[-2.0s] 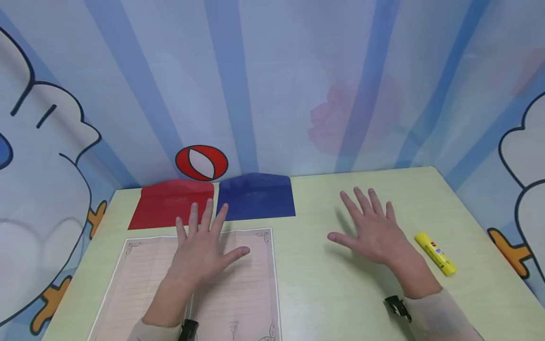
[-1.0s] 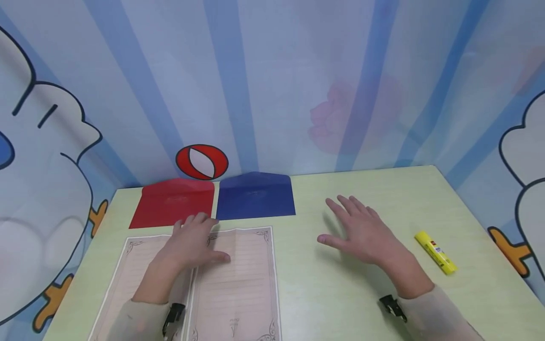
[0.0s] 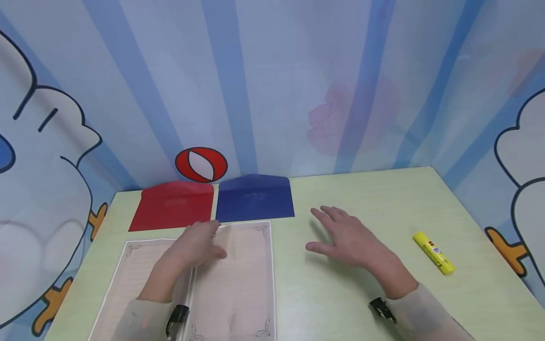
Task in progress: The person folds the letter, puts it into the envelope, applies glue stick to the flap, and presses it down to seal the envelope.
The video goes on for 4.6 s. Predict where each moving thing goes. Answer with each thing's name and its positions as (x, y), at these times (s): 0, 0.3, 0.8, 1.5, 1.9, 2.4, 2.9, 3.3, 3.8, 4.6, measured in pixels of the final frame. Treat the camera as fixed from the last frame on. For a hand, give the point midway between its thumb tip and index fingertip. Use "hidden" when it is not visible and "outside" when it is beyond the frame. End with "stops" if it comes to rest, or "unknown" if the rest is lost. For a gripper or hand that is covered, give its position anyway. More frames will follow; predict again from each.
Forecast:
pale pink letter sheet with ornate border: (232, 278) (253, 270) (272, 261) (284, 240) (288, 226) (289, 224) (285, 216) (287, 225) (289, 237) (299, 276)
left hand: (228, 236) (235, 233) (247, 226) (248, 206) (255, 216) (252, 204) (257, 213) (258, 217) (256, 223) (279, 245)

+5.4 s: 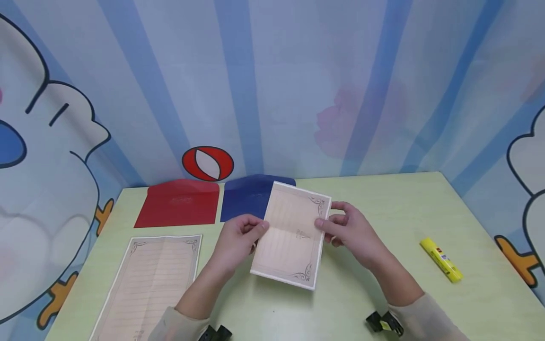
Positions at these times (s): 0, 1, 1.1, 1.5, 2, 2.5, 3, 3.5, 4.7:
pale pink letter sheet with ornate border: (292, 234) (296, 242) (295, 240) (294, 240) (294, 242) (295, 253) (291, 246) (286, 237) (318, 238)
left hand: (268, 222) (265, 220) (264, 220) (269, 219) (271, 220) (290, 233) (283, 227) (268, 217) (289, 238)
right hand: (316, 211) (315, 217) (315, 217) (313, 216) (310, 220) (296, 235) (301, 230) (314, 221) (317, 216)

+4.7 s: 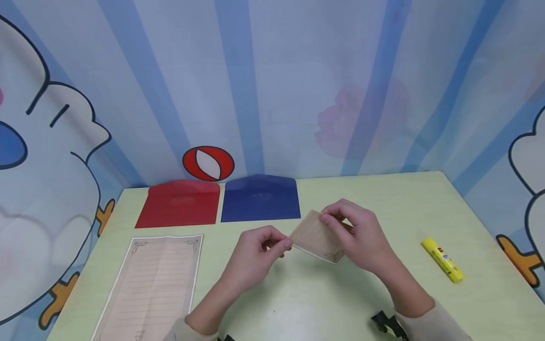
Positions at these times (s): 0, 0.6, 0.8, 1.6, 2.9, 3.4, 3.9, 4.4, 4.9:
pale pink letter sheet with ornate border: (318, 238) (300, 263) (297, 252) (303, 265) (304, 220) (317, 210) (323, 205) stops
dark blue envelope: (261, 200) (261, 200) (261, 200) (261, 200) (261, 200) (262, 200) (269, 216) (278, 244) (276, 245)
left hand: (290, 238) (294, 241) (285, 233) (292, 248) (260, 214) (248, 203) (255, 217) (260, 234) (249, 234)
right hand: (317, 216) (297, 241) (306, 233) (303, 232) (315, 218) (328, 210) (333, 206) stops

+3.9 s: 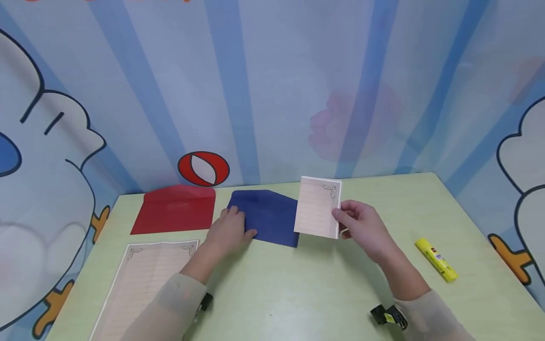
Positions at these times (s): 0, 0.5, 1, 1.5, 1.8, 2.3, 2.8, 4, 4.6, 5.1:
pale pink letter sheet with ornate border: (318, 207) (318, 207) (318, 208) (318, 208) (318, 209) (318, 207) (328, 193) (313, 215) (307, 212) (301, 211)
dark blue envelope: (264, 219) (274, 247) (272, 248) (272, 243) (273, 232) (268, 222) (276, 220) (287, 230) stops
left hand: (251, 220) (256, 238) (245, 238) (244, 229) (244, 216) (240, 202) (242, 204) (255, 210) stops
right hand: (328, 208) (328, 209) (328, 209) (328, 209) (327, 209) (327, 208) (335, 199) (323, 208) (319, 210) (312, 219)

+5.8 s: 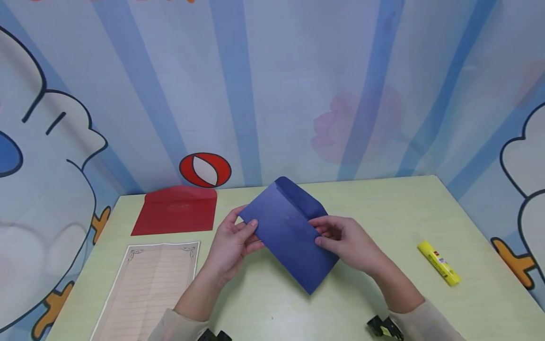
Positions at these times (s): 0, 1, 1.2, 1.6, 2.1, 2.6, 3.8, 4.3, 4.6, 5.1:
dark blue envelope: (291, 235) (285, 232) (279, 223) (278, 218) (291, 225) (297, 239) (298, 248) stops
left hand: (256, 211) (251, 211) (243, 210) (240, 212) (249, 215) (254, 237) (257, 246) (257, 237) (255, 228) (254, 224)
right hand: (309, 228) (313, 223) (320, 213) (322, 214) (329, 212) (332, 221) (331, 231) (334, 227) (356, 223) (406, 235)

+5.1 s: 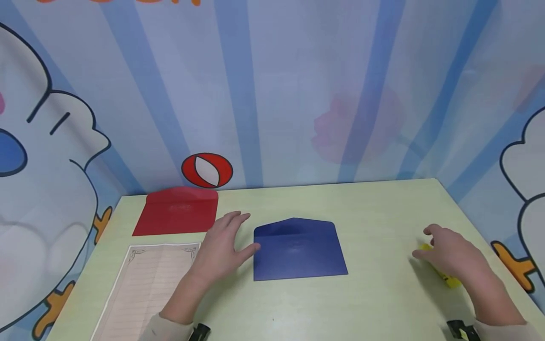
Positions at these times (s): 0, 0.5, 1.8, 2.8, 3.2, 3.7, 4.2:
yellow glue stick: (440, 268) (437, 264) (315, 220) (285, 229) stops
right hand: (407, 237) (411, 249) (315, 204) (294, 220) stops

